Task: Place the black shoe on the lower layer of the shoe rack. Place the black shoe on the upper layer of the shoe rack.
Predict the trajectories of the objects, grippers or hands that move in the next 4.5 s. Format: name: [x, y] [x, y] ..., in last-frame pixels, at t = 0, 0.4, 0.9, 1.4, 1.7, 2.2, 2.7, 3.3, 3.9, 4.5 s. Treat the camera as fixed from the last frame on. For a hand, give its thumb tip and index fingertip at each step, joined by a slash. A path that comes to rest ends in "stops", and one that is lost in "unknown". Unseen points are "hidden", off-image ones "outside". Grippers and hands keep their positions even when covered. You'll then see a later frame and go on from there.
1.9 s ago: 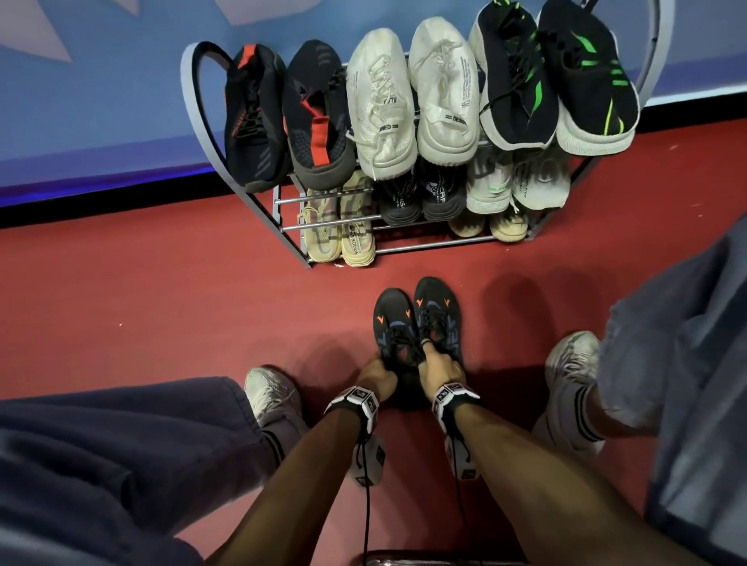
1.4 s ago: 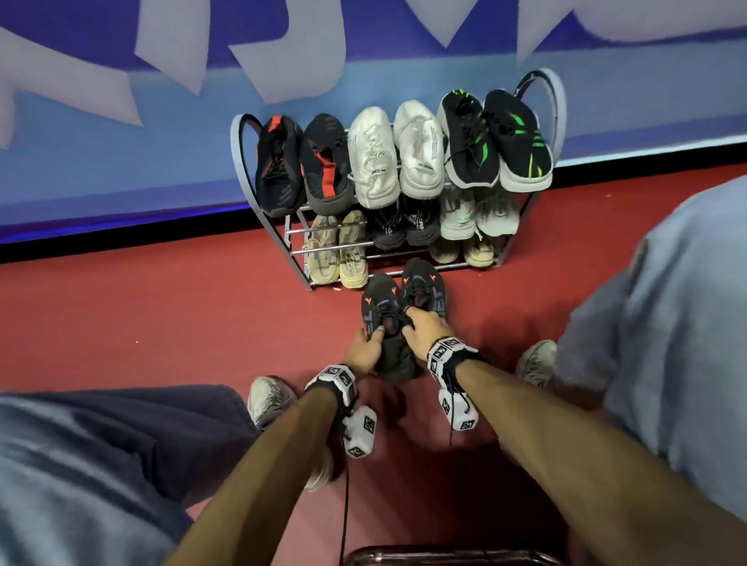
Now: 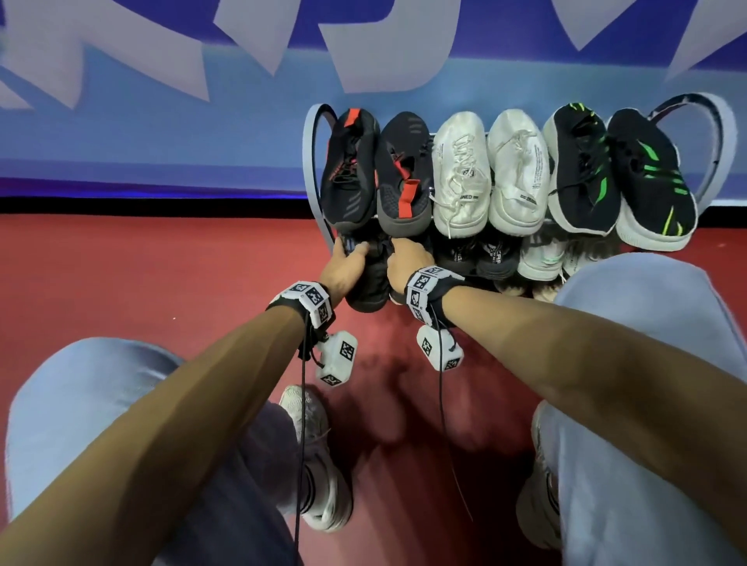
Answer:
black sneaker with blue and orange marks: [369, 271] [371, 264] [361, 255] [359, 254] [360, 249] [364, 247] [365, 250] [366, 250] [365, 251] [365, 243]
left hand: [372, 242]/[358, 236] [369, 293]/[369, 295] [371, 276]/[346, 273] [375, 282]/[349, 270] [369, 271]/[350, 252] [370, 265]/[353, 248] [373, 264]/[353, 243] [373, 275]/[358, 255] [373, 287]/[354, 261] [367, 278]/[356, 275]
right hand: [394, 256]/[392, 250] [403, 260]/[402, 249] [417, 258]/[415, 256] [400, 284]/[404, 284] [404, 264]/[405, 271] [405, 256]/[403, 269] [403, 258]/[401, 282] [393, 260]/[399, 284] [399, 266]/[404, 288] [397, 276]/[405, 292]

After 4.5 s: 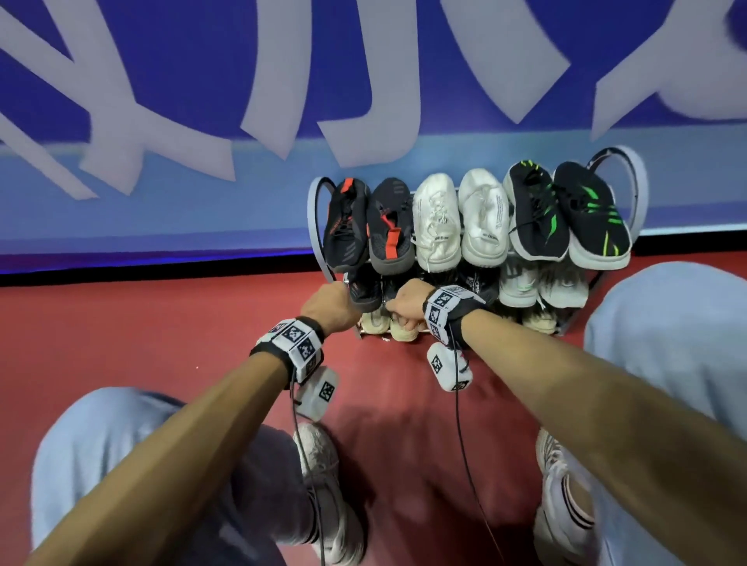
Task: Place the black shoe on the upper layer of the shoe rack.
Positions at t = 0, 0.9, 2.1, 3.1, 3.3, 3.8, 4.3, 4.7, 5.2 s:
black sneaker with red heel strap: [347, 224] [347, 224] [341, 205] [366, 151] [372, 115] [380, 149] [382, 132] [364, 124] [396, 136]
left hand: [361, 307]/[352, 306] [392, 152]/[388, 137] [333, 244]/[345, 232] [364, 130]/[365, 125] [350, 131]/[365, 118] [367, 162]/[350, 137] [369, 153]/[364, 191] [345, 139]/[341, 181] [362, 175]/[370, 213]
right hand: [388, 306]/[397, 319] [452, 178]/[460, 172] [388, 258]/[388, 240] [350, 200]/[371, 147] [370, 162]/[385, 125] [408, 131]/[401, 127] [416, 121]/[413, 127] [355, 146]/[375, 130] [397, 165]/[420, 141]

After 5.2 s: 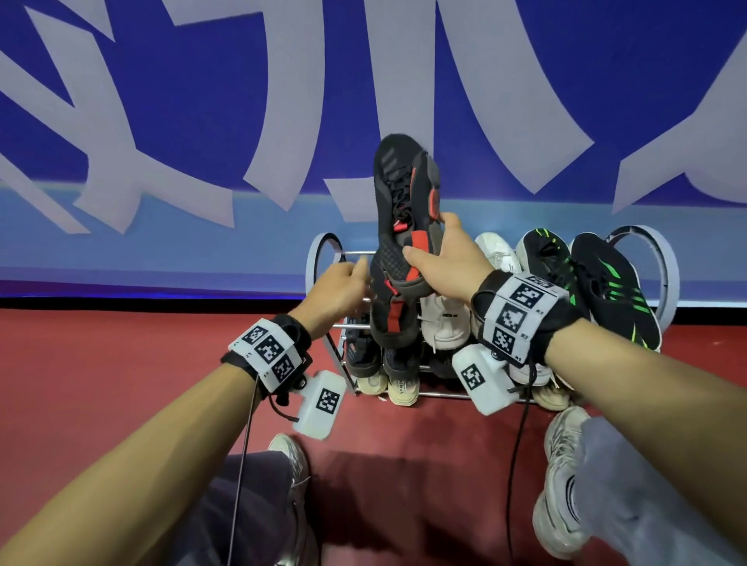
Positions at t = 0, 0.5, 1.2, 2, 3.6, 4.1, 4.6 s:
black sneaker with red heel strap: [407, 214] [425, 208] [429, 232] [414, 277] [399, 274] [399, 282] [393, 283]
black sneaker with red heel strap: [393, 309] [395, 286] [400, 279] [357, 290] [348, 285] stops
left hand: [367, 252]/[374, 290] [393, 309]/[390, 326] [408, 317]/[394, 311] [332, 309]/[343, 306] [334, 334]/[352, 329] unknown
right hand: [406, 246]/[433, 217] [441, 249]/[460, 233] [444, 263]/[463, 251] [401, 292]/[428, 294] [402, 304]/[398, 304] [397, 307]/[401, 300] [383, 305]/[400, 315]

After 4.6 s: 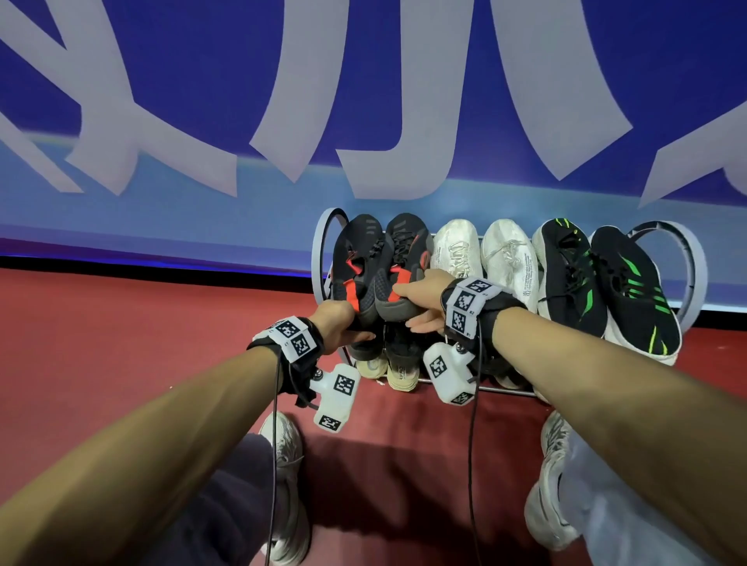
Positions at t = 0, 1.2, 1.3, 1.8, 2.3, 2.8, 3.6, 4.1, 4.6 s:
left hand: [359, 316]/[367, 311] [422, 334]/[430, 262] [425, 334]/[430, 261] [440, 336]/[437, 257] [418, 346]/[431, 262] [363, 341]/[364, 259] [390, 340]/[377, 261] [349, 333]/[392, 264] [408, 337]/[395, 262]
right hand: [392, 288]/[408, 299] [447, 330]/[449, 280] [452, 327]/[459, 282] [446, 326]/[446, 279] [447, 344]/[442, 277] [422, 341]/[408, 264] [439, 342]/[420, 263] [460, 354]/[430, 270] [461, 350]/[438, 266]

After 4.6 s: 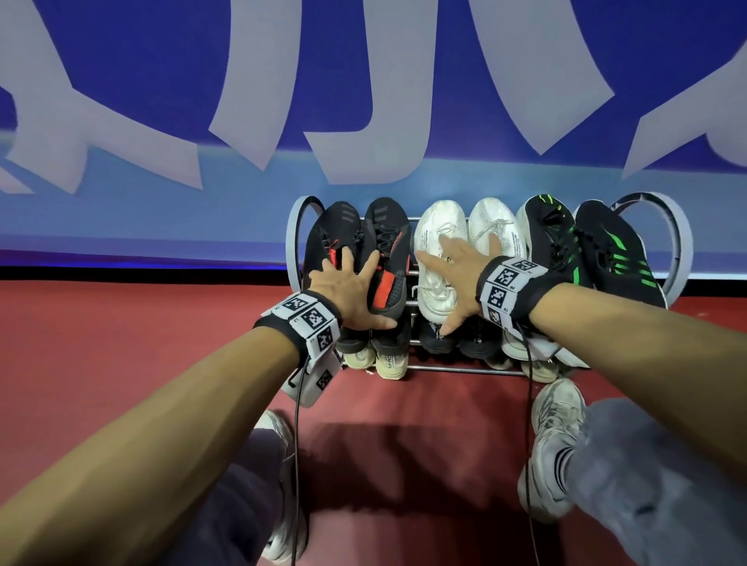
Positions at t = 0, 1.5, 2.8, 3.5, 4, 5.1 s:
black sneaker with green stripes: [553, 243] [580, 252] [614, 266] [584, 254] [628, 220] [636, 93]
black sneaker with green stripes: [617, 257] [642, 271] [649, 270] [654, 249] [685, 215] [692, 204]
left hand: [392, 328]/[375, 250] [586, 332]/[573, 279] [607, 260]/[611, 257] [555, 323]/[568, 297] [610, 241]/[605, 231] [661, 67]/[621, 92]
right hand: [447, 338]/[420, 252] [628, 274]/[652, 276] [619, 297]/[643, 293] [640, 226]/[643, 238] [703, 180]/[708, 187] [680, 166]/[698, 176]

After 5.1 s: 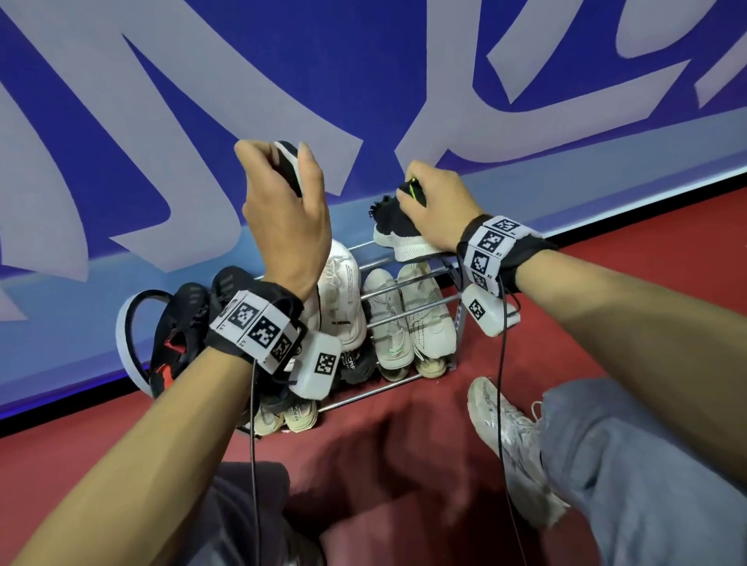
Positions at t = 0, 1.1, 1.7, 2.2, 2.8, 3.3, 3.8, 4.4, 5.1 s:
black sneaker with green stripes: [287, 169] [373, 288] [375, 276] [372, 256] [392, 276] [382, 275] stops
black sneaker with green stripes: [403, 222] [422, 305] [416, 286] [412, 257] [416, 244] [421, 268] [415, 257] [421, 261] [422, 263]
left hand: [298, 146]/[285, 167] [384, 307]/[361, 320] [395, 294]/[379, 294] [394, 282]/[382, 288] [388, 306]/[391, 312] [375, 287]/[371, 291] [371, 294]/[366, 280] [397, 314]/[410, 281] [383, 288]/[364, 285]
right hand: [400, 190]/[414, 195] [402, 298]/[420, 274] [406, 289]/[412, 290] [408, 246]/[422, 226] [432, 249]/[437, 239] [429, 252]/[433, 241] [419, 254]/[423, 249] [435, 254]/[435, 254] [427, 255]/[436, 255]

